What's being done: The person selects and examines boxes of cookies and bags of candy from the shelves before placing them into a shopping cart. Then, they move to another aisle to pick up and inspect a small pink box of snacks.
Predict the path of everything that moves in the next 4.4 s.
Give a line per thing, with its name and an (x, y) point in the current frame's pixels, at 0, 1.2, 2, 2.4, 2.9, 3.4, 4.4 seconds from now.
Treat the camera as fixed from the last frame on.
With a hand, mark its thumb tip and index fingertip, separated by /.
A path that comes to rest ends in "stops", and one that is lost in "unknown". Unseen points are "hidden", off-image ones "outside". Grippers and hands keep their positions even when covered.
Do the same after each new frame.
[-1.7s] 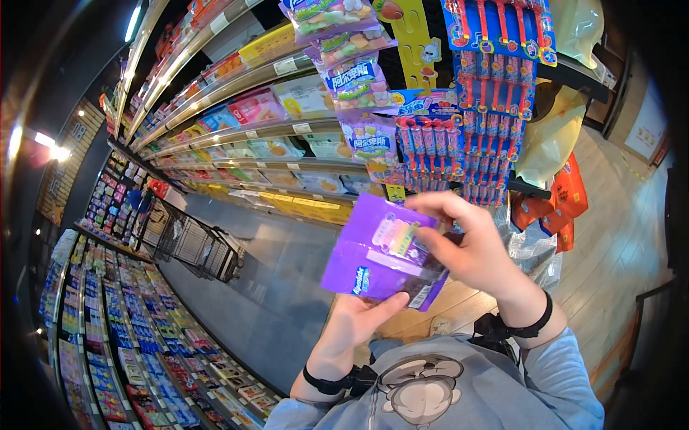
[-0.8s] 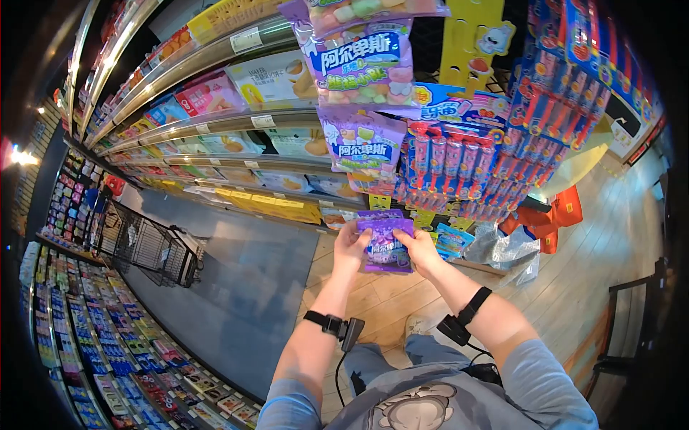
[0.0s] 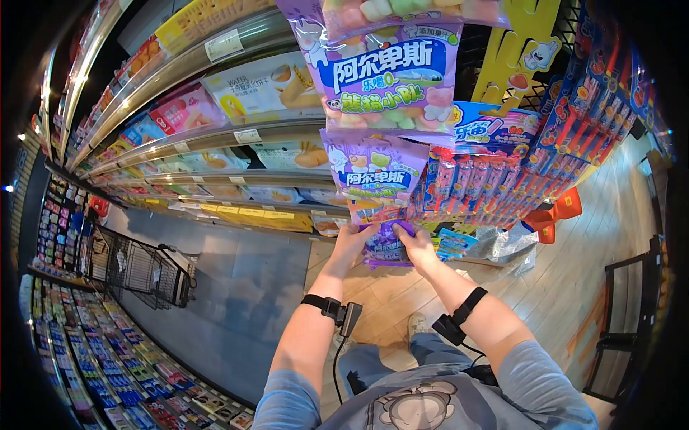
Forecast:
purple candy bag: (385, 241) (386, 241) (384, 226) hidden hidden hidden hidden
left hand: (377, 225)/(378, 220) (378, 235)/(376, 221) outside outside outside (277, 428)/(280, 425) (195, 406)/(201, 405)
right hand: (395, 228)/(391, 229) (398, 238)/(403, 232) (385, 298)/(387, 292) (330, 307)/(331, 303) (254, 312)/(256, 309) (205, 286)/(208, 284) (120, 289)/(117, 289)

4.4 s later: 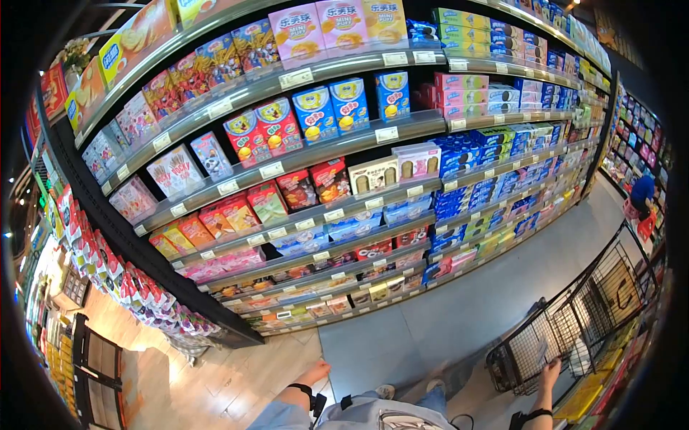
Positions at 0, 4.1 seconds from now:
black wire shopping cart: (576, 317) (404, 251)
left hand: (328, 364)/(328, 367) (226, 354)/(229, 353)
right hand: (548, 366)/(555, 359) (303, 257)/(317, 245)

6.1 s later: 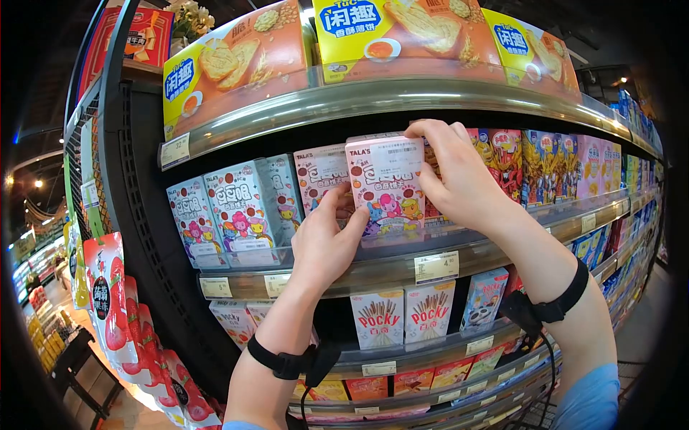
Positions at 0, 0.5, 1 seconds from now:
right hand: (430, 165)/(416, 136) (424, 180)/(415, 127) (421, 204)/(423, 153)

